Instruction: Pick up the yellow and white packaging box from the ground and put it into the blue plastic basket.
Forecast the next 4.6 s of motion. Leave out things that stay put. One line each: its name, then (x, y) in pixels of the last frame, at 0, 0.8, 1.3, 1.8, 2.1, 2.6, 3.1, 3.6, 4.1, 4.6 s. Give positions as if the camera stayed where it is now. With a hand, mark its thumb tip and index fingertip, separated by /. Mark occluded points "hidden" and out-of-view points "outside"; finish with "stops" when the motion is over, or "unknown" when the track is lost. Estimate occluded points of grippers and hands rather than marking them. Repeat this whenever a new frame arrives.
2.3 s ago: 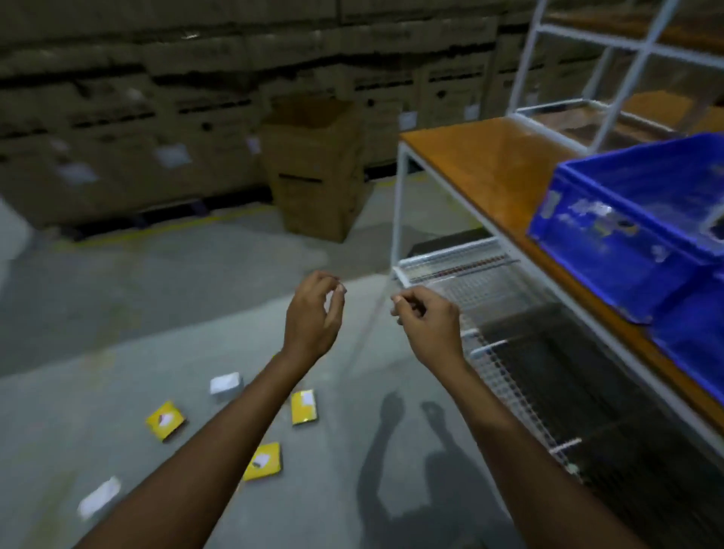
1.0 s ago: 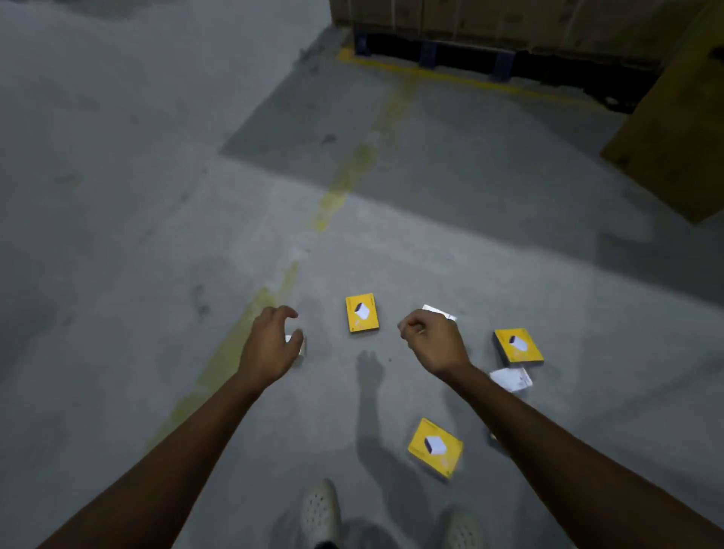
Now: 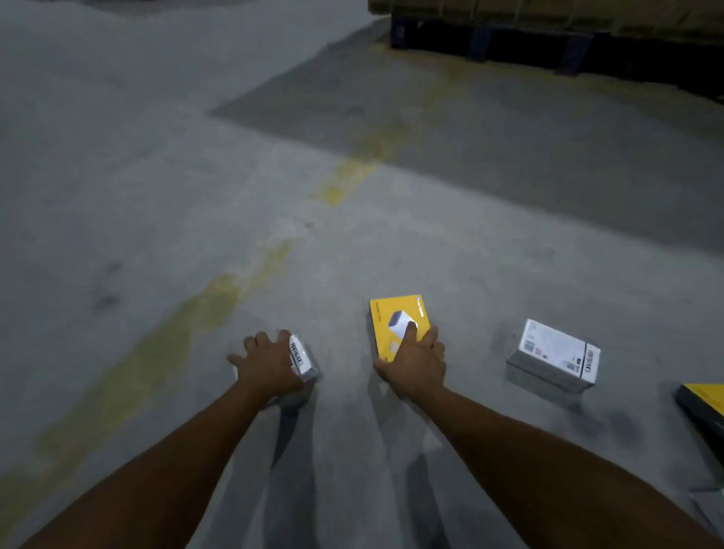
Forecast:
white charger box: (294, 362) (449, 317) (458, 330) (539, 249) hidden hidden hidden hidden hidden hidden
flat yellow box: (400, 326) (466, 344) (455, 366) (621, 325) hidden hidden hidden hidden hidden hidden
white charger box: (555, 355) (555, 355) (528, 356) (694, 254) hidden hidden hidden hidden hidden hidden
left hand: (311, 383)/(281, 340) (445, 291)/(456, 311) (457, 305)/(460, 319) (562, 136)/(575, 214) unknown
right hand: (372, 361)/(413, 327) (506, 361)/(516, 330) (528, 376)/(558, 341) outside/(709, 237) unknown

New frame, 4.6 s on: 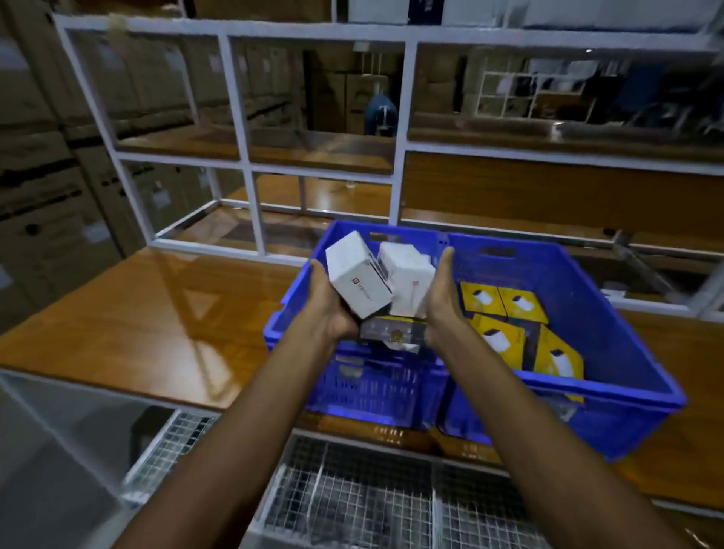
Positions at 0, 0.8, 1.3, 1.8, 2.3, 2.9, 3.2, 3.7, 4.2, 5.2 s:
flat yellow box: (393, 332) (447, 310) (499, 345) (491, 335) (491, 335) hidden hidden hidden hidden hidden
white charger box: (407, 278) (368, 295) (368, 295) (368, 295) (368, 295) hidden hidden hidden hidden hidden
left hand: (315, 250)/(372, 264) (414, 269)/(437, 288) (513, 327)/(504, 344) (524, 357)/(528, 373) outside unknown
right hand: (447, 247)/(402, 263) (472, 285)/(462, 286) (553, 321)/(548, 327) (527, 342)/(529, 355) (524, 537)/(503, 515) unknown

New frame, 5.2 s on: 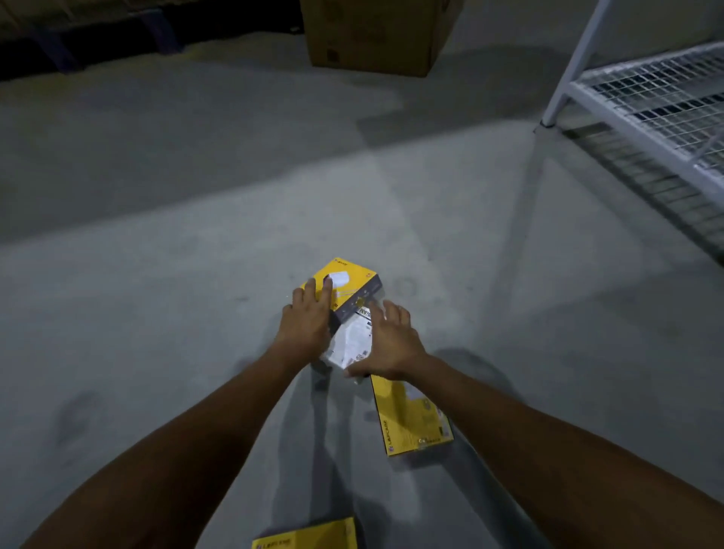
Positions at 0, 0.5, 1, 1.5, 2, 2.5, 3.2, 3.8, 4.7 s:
flat yellow box: (342, 288) (341, 288) (316, 271) (364, 342) (333, 324) (368, 344) (398, 350) (404, 324) hidden
white and brown 65W box: (351, 341) (352, 345) (383, 274) (346, 297) (344, 276) (339, 285) (379, 263) (366, 249) hidden
flat yellow box: (409, 414) (409, 414) (409, 414) (409, 414) (409, 413) (457, 343) (444, 290) (471, 269) hidden
left hand: (323, 329)/(325, 280) (333, 326)/(330, 311) (294, 256)/(269, 246) (322, 272)/(347, 303) (342, 279)/(337, 282) (324, 284)/(341, 295) (365, 260)/(395, 271) (351, 250)/(383, 249) unknown
right hand: (343, 372)/(373, 297) (346, 381)/(364, 317) (385, 274)/(383, 279) (350, 314)/(347, 275) (397, 369)/(427, 352) (461, 326)/(446, 348) (417, 307)/(437, 280) (472, 288)/(445, 292) unknown

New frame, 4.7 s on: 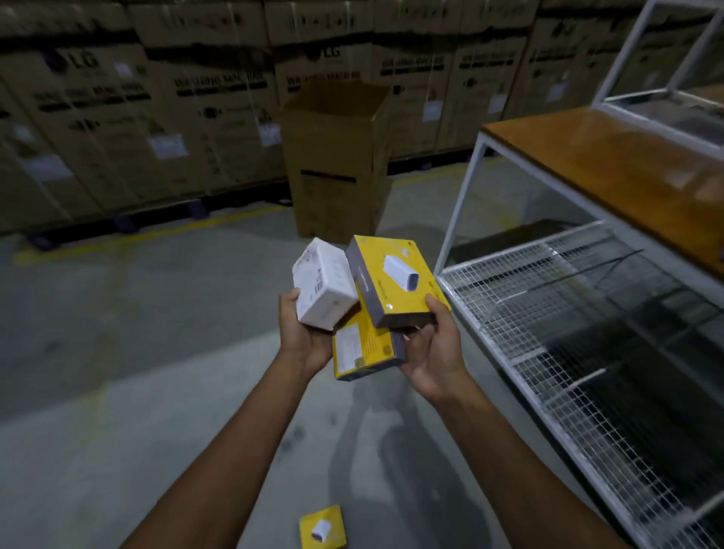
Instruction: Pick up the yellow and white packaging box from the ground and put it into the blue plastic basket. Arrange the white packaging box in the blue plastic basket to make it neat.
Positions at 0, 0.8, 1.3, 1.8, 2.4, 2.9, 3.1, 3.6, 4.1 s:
flat yellow box: (366, 344) (560, 311) outside outside outside outside outside outside outside
white and brown 65W box: (325, 284) (484, 226) outside outside outside stops
flat yellow box: (396, 281) (696, 255) outside outside outside outside outside outside outside
left hand: (305, 287)/(333, 276) (514, 206)/(547, 197) outside outside outside outside outside outside outside
right hand: (419, 298)/(392, 293) outside/(706, 273) outside outside outside outside outside outside outside

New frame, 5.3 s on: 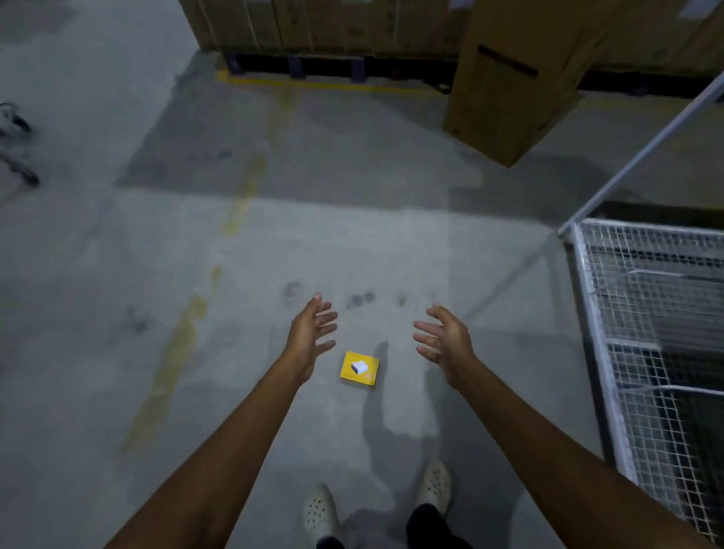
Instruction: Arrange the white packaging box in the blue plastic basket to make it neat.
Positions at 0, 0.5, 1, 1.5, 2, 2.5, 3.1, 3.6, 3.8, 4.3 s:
flat yellow box: (360, 368) (360, 368) (364, 371) (370, 350) (357, 324) (648, 390) outside hidden hidden hidden
left hand: (321, 298)/(335, 307) (332, 344)/(336, 352) (356, 355)/(354, 361) (355, 345)/(357, 337) (328, 277)/(363, 288) (658, 275)/(601, 311) outside unknown
right hand: (430, 308)/(422, 314) (386, 350)/(386, 357) (373, 372)/(372, 375) (389, 359)/(391, 349) (367, 365)/(369, 319) (652, 437)/(684, 391) outside unknown

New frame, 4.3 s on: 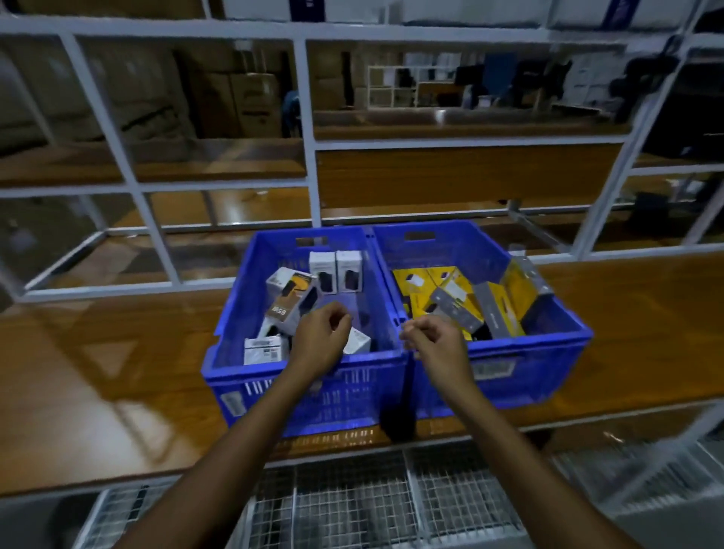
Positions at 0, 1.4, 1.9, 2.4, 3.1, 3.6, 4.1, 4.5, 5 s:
white charger box: (284, 281) (284, 281) (302, 290) (297, 300) (337, 334) stops
white charger box: hidden hidden (315, 287) (323, 297) (316, 300) (310, 290) (311, 300) (313, 261) (315, 235)
left hand: (349, 315)/(347, 330) (269, 247)/(273, 256) (290, 289)/(295, 268) (295, 289)/(289, 292) (303, 282)/(307, 292) (305, 275)/(309, 279) (306, 297)/(307, 306) (306, 246)/(309, 249) (297, 227)/(295, 216)
right hand: (407, 329)/(403, 334) (301, 256)/(301, 260) (306, 306)/(317, 274) (319, 314)/(310, 309) (316, 280)/(331, 292) (306, 284)/(325, 296) (317, 301)/(316, 304) (319, 245)/(319, 250) (316, 234)/(319, 240)

